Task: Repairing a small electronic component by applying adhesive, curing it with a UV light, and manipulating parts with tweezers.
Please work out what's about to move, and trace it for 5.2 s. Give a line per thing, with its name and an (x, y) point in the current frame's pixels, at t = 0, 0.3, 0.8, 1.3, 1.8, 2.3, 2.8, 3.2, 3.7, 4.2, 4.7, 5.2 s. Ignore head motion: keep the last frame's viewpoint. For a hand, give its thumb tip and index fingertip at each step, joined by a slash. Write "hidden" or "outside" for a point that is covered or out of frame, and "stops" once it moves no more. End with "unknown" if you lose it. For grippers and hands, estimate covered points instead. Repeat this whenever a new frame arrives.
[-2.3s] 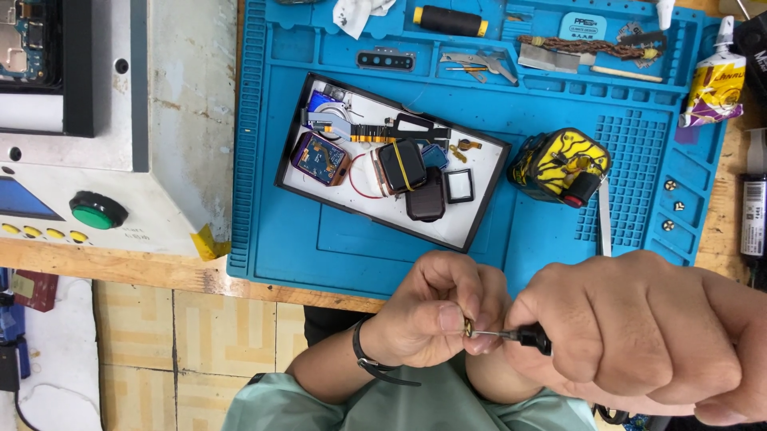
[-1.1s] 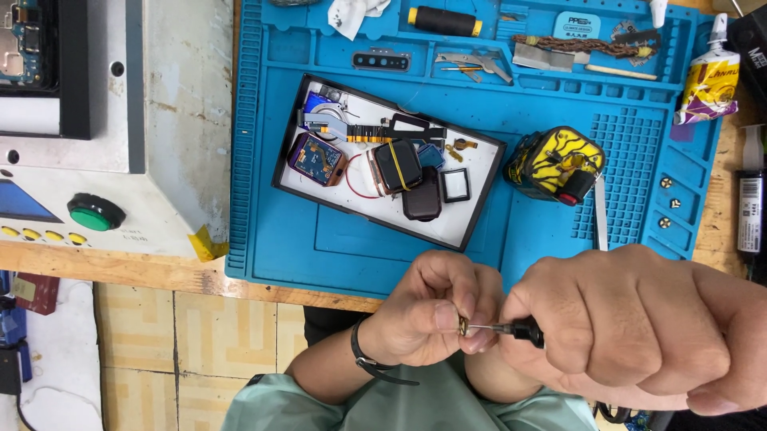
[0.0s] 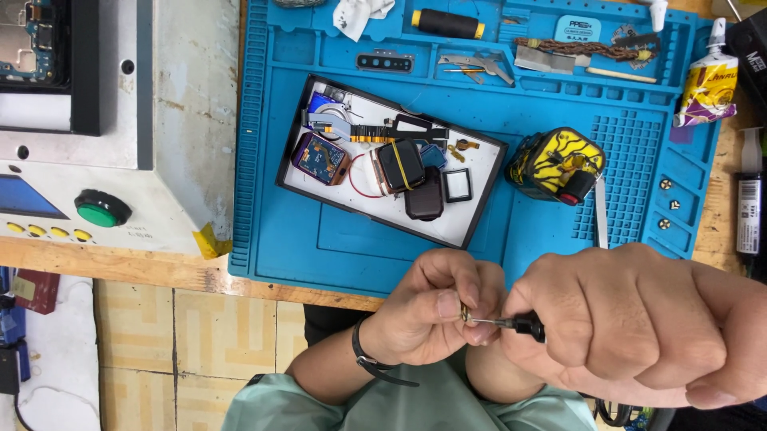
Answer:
small gold electronic component: (465, 312) (464, 309) (446, 300) (447, 308) (453, 301) (457, 301) (465, 303) stops
blue adhesive syringe: (531, 326) (532, 324) outside (664, 275) (658, 257) stops
metal tweezers: (602, 224) (602, 224) (602, 224) (602, 224) (603, 242) (687, 296) (646, 352) (642, 364) (642, 365) (644, 366) (652, 367) (661, 362)
left hand: (454, 303)/(470, 302) (456, 303)/(467, 299) (440, 301)/(451, 295) (441, 308)/(450, 304) (449, 299)/(451, 301) (448, 296)/(456, 291) stops
right hand: (704, 378)/(701, 393) (721, 378)/(712, 392) outside (648, 288)/(705, 228) (590, 314)/(633, 243) (655, 320)/(627, 306) (630, 349)/(598, 325) (576, 351)/(583, 332) (574, 356)/(586, 333) (614, 364)/(587, 333) (628, 376)/(585, 335) (636, 378)/(570, 335)

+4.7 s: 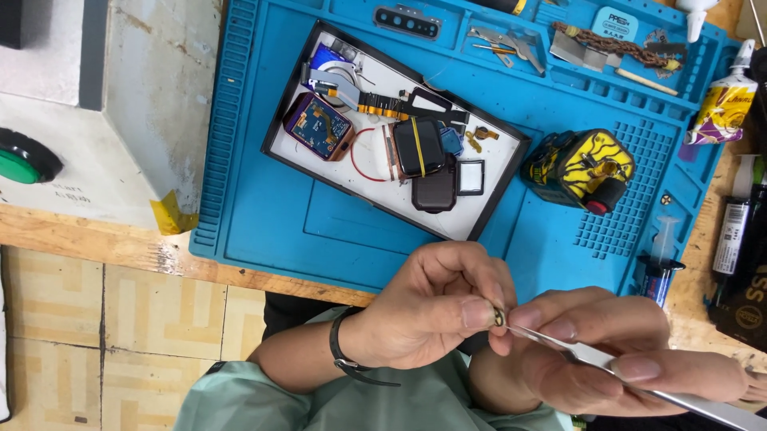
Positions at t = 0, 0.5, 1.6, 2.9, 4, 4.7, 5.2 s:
metal tweezers: (641, 380) (644, 376) (653, 378) (651, 379) (660, 386) (646, 380) (651, 380)
right hand: (678, 413)/(628, 362) (680, 412)/(609, 360) (685, 404)/(640, 361) (687, 418)/(636, 369) (729, 411)/(652, 365) (712, 406)/(639, 362) (724, 412)/(648, 361)

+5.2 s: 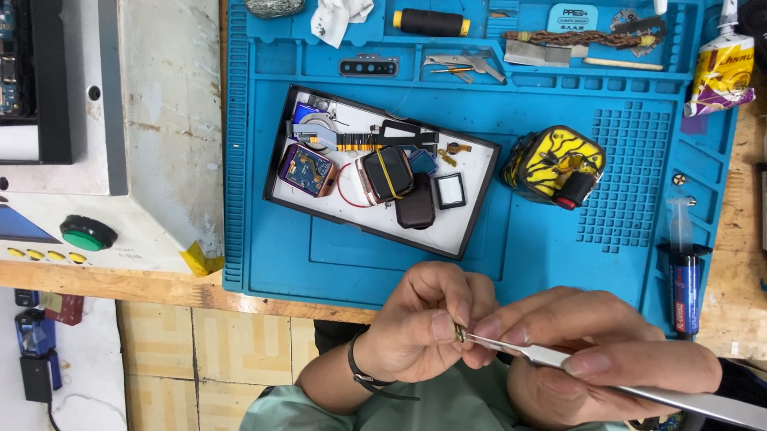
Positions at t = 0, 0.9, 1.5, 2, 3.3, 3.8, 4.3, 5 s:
small gold electronic component: (459, 333) (462, 322) (466, 316) (463, 310) (421, 308) (379, 319) (405, 290) (423, 291)
metal tweezers: (611, 377) (612, 370) (615, 361) (621, 361) (705, 300) hidden hidden (668, 255)
yellow and black UV lamp: (555, 166) (555, 166) (555, 166) (555, 166) (555, 166) (555, 166) (508, 252) (508, 278)
left hand: (447, 324)/(458, 320) (452, 314)/(463, 310) (456, 309)/(465, 307) (453, 308)/(460, 300) (407, 308)/(413, 299) (376, 321)/(375, 326) (399, 292)/(402, 289) (418, 294)/(423, 284)
right hand: (661, 405)/(599, 358) (578, 364)/(599, 356) (666, 392)/(605, 345) (562, 369)/(603, 345) (601, 324)/(641, 252) (498, 271)/(513, 185) outside/(568, 303) outside/(587, 361)

